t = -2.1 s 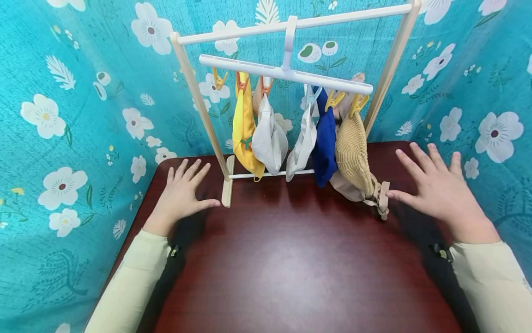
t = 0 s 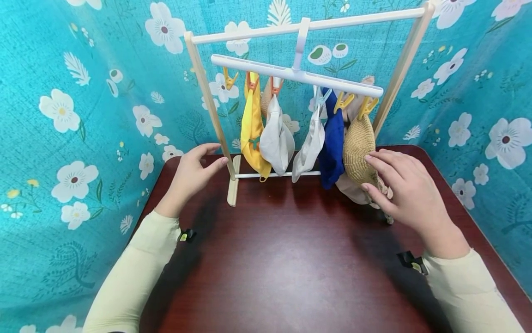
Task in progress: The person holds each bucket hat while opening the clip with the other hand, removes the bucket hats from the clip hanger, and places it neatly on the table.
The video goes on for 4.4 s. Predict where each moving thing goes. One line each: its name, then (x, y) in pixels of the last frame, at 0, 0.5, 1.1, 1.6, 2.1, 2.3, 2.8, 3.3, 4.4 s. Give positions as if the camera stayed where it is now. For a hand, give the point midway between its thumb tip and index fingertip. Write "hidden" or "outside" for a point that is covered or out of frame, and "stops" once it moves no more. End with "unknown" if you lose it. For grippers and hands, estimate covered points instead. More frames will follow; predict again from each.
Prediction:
left hand: (228, 152) (235, 143) (242, 129) (248, 115) (251, 103) (252, 99) (256, 93) (257, 86) (259, 75)
right hand: (369, 172) (348, 175) (329, 180) (319, 181) (307, 183) (302, 183) (292, 184) (284, 188) (276, 186)

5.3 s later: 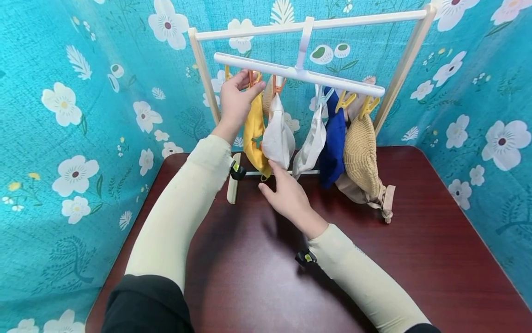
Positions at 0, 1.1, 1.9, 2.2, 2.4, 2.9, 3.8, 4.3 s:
yellow bucket hat: (254, 136) (254, 136) (260, 138) (259, 139) (260, 139) (261, 146) stops
left hand: (263, 74) (268, 76) (273, 84) (274, 85) (273, 84) (273, 84) (271, 85) (270, 86)
right hand: (269, 172) (260, 166) (272, 159) (272, 161) (273, 160) stops

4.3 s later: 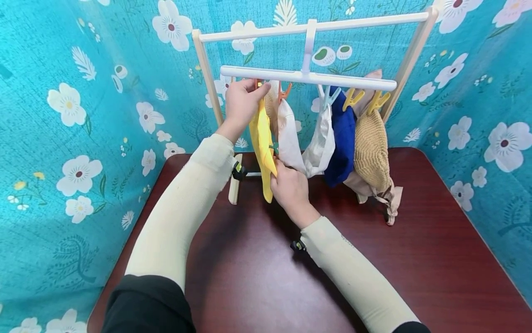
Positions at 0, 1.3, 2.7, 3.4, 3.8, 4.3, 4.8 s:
yellow bucket hat: (263, 148) (267, 150) (270, 153) (269, 158) (266, 161) (265, 165) (264, 169)
right hand: (278, 164) (283, 169) (289, 174) (288, 179) (287, 181) (286, 184) (285, 189)

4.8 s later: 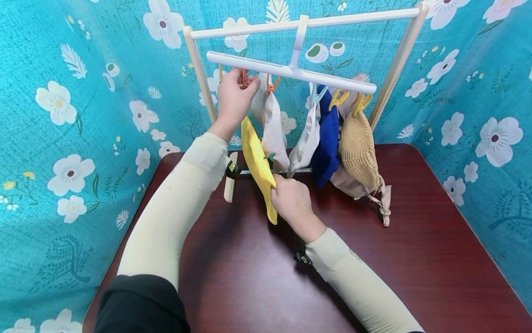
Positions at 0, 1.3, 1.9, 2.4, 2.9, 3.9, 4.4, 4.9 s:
left hand: (261, 75) (246, 95) (242, 118) (241, 139) (235, 157) (238, 172) stops
right hand: (279, 186) (281, 188) (282, 188) (283, 189) (280, 189) (280, 196) stops

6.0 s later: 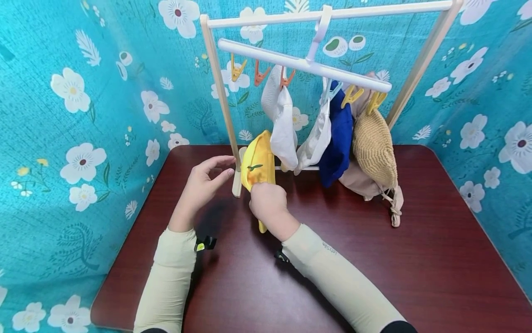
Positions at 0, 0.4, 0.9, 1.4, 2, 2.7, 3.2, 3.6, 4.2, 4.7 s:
yellow bucket hat: (259, 166) (264, 164) (263, 167) (259, 166) (273, 164) (261, 166) (259, 173) (259, 174) (256, 178) (254, 181)
right hand: (262, 200) (271, 194) (266, 195) (264, 194) (281, 188) (263, 192) (257, 201) (255, 200) (249, 202) (247, 207)

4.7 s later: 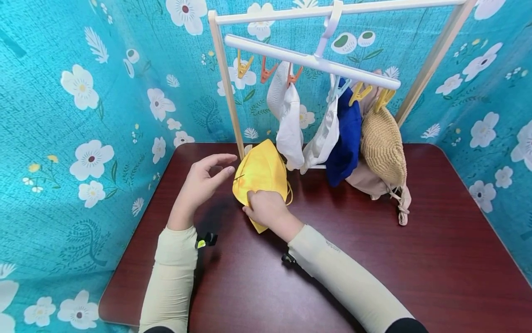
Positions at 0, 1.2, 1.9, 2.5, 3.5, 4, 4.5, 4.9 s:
left hand: (238, 163) (240, 164) (241, 165) (241, 165) (246, 165) (257, 155) (273, 138) (283, 113)
right hand: (253, 206) (260, 222) (271, 215) (286, 205) (306, 190) (307, 186) stops

